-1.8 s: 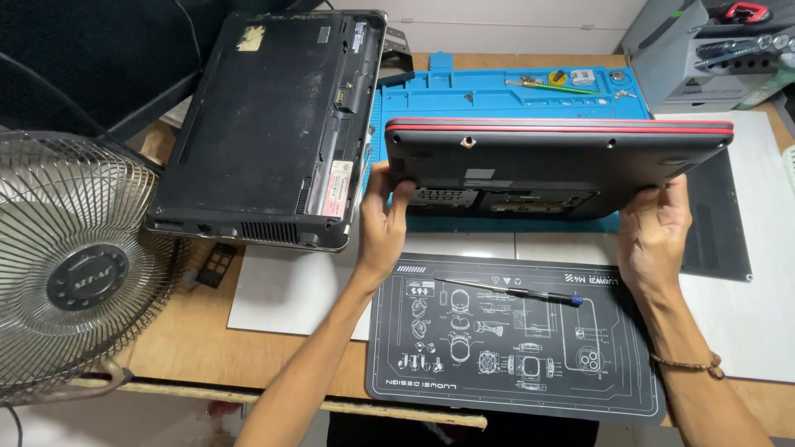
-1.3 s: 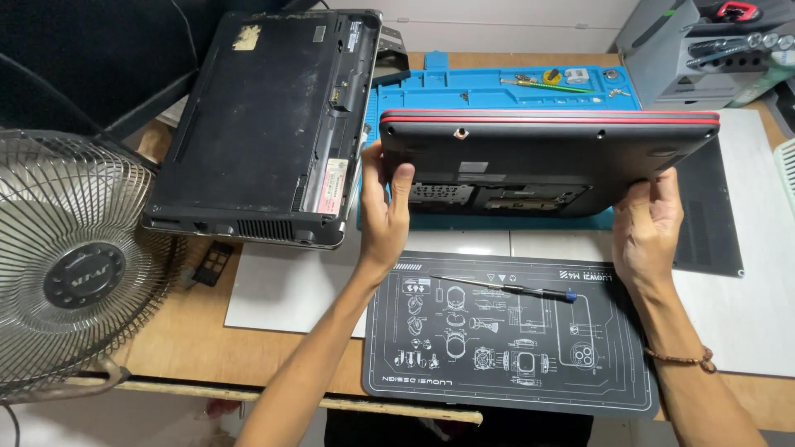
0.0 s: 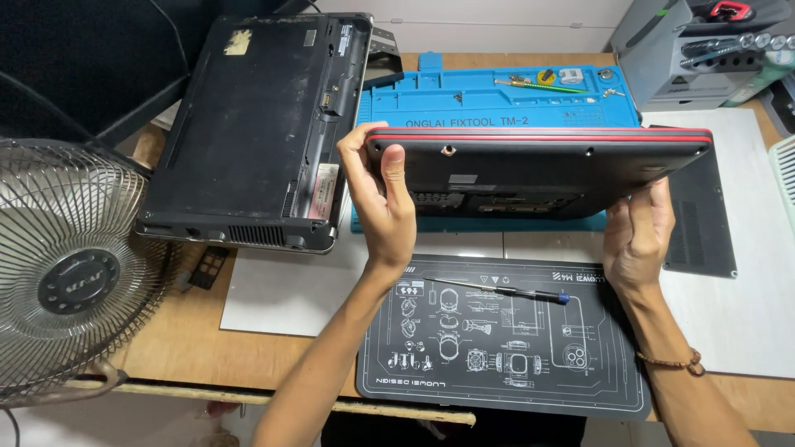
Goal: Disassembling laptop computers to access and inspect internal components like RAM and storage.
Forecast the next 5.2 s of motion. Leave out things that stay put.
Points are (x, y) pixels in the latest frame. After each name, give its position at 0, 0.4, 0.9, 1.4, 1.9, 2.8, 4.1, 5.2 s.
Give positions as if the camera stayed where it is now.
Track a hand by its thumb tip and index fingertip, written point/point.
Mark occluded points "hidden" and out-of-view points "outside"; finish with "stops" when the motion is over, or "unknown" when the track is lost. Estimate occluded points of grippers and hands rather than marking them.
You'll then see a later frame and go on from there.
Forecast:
black laptop with red trim: (534, 171) (542, 175) (541, 175) (536, 160) (534, 156) (531, 155) (530, 154) (524, 153)
left hand: (391, 149)/(382, 130) (548, 167)/(519, 121) (569, 160)/(530, 143) (564, 139)/(531, 110) (564, 130)/(531, 99) (560, 125)/(533, 86) (528, 148)/(531, 91) (396, 182)/(366, 146)
right hand: (639, 186)/(634, 155) (638, 190)/(639, 150) (636, 187)/(636, 164) (711, 128)/(713, 97) (675, 151)/(667, 101) (598, 199)/(596, 177) (580, 194)/(590, 158) (584, 192)/(592, 157)

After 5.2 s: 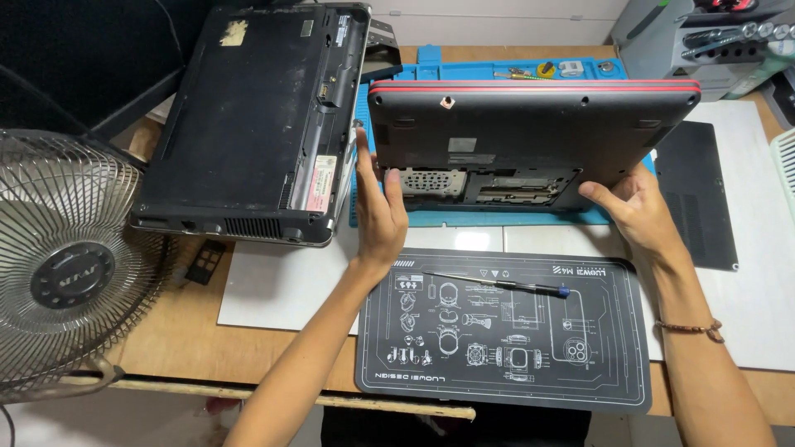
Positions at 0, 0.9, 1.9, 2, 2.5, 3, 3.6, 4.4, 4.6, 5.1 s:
black laptop with red trim: (524, 144) (505, 146) (497, 167) (497, 168) (506, 165) (499, 172) (494, 177) stops
black screwdriver with blue cap: (509, 284) (509, 284) (509, 284) (509, 284) (509, 284) (509, 284) (509, 284) (509, 284) (509, 284) (493, 281)
left hand: (394, 174)/(364, 138) (392, 167)/(388, 155) (400, 180)/(396, 166) (400, 182)/(395, 163) (404, 176)/(400, 156) (401, 179)/(398, 167) (400, 178)/(394, 168) (399, 179)/(393, 168) (400, 179)/(394, 172) (399, 179)/(394, 176)
right hand: (584, 185)/(592, 149) (588, 170)/(599, 146) (589, 169)/(593, 168) (589, 169)/(592, 172) (603, 163)/(604, 173) (593, 169)/(595, 170) (583, 177)/(599, 165) (580, 174)/(596, 176) (550, 199)/(562, 195) (488, 292)/(496, 280)

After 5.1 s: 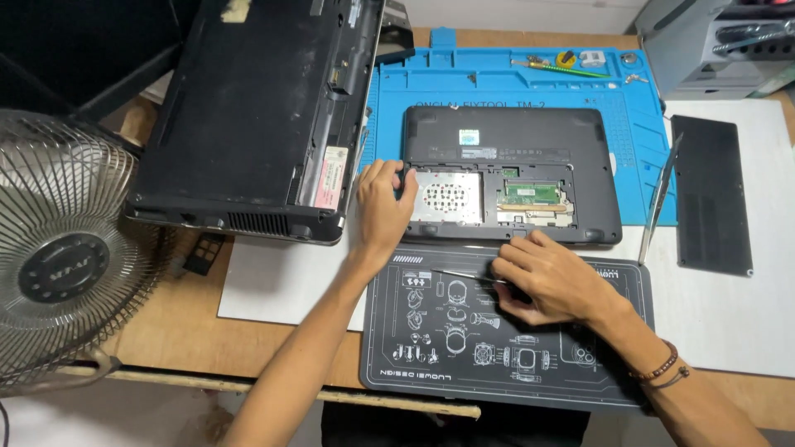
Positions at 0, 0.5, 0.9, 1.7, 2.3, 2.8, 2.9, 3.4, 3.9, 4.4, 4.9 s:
black screwdriver with blue cap: (503, 282) (505, 251) (526, 231) (528, 231) (521, 220) (521, 226) (522, 230) (531, 253) (536, 218) (581, 185) (704, 172)
long metal tweezers: (658, 199) (658, 199) (658, 199) (658, 199) (658, 199) (658, 199) (658, 199) (658, 199) (658, 199) (658, 199) (705, 191)
left hand: (410, 173)/(404, 169) (411, 171)/(405, 156) (466, 206)/(483, 183) (470, 213)/(490, 207) (449, 205)/(474, 203) (443, 199)/(467, 199) (448, 200)/(470, 201) (469, 216)/(489, 211) (471, 213)/(474, 219) (458, 218)/(462, 232) (459, 218)/(468, 223)
right hand: (497, 293)/(506, 280) (502, 259)/(502, 255) (520, 231)/(515, 223) (518, 227)/(516, 221) (520, 223)/(518, 214) (520, 228)/(520, 221) (524, 234)/(525, 228) (515, 259)/(516, 242) (532, 238)/(521, 229) (551, 211)/(553, 208) (647, 206)/(672, 203)

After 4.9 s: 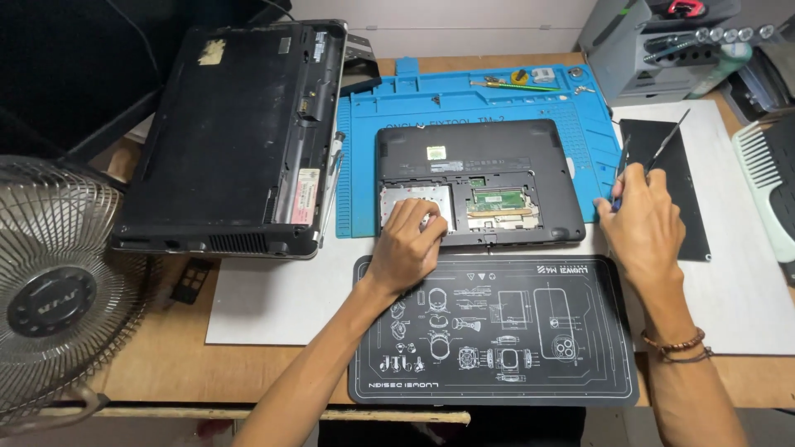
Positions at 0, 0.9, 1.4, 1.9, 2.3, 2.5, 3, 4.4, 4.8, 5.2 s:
black screwdriver with blue cap: (648, 165) (649, 171) (680, 156) (739, 147) (703, 129) (680, 132) (694, 122) (525, 226) (547, 160) (548, 93)
long metal tweezers: (620, 174) (626, 195) (634, 184) (676, 166) (649, 161) (641, 156) (655, 150) (499, 252) (419, 228) (399, 212)
left hand: (431, 227)/(439, 230) (429, 226)/(439, 228) (428, 226)/(439, 227) (429, 225)/(440, 225) (430, 226)/(440, 225) (430, 226)/(441, 225) (427, 227)/(440, 225) (461, 235)/(468, 221) (429, 209)/(439, 198) (413, 198)/(417, 182)
right hand: (603, 201)/(624, 196) (611, 221)/(626, 206) (647, 206)/(650, 182) (699, 146)/(722, 155) (650, 148)/(679, 154) (629, 160)/(667, 160) (652, 140)/(683, 150) (489, 255)/(507, 264) (528, 173)/(522, 170) (548, 79)/(542, 84)

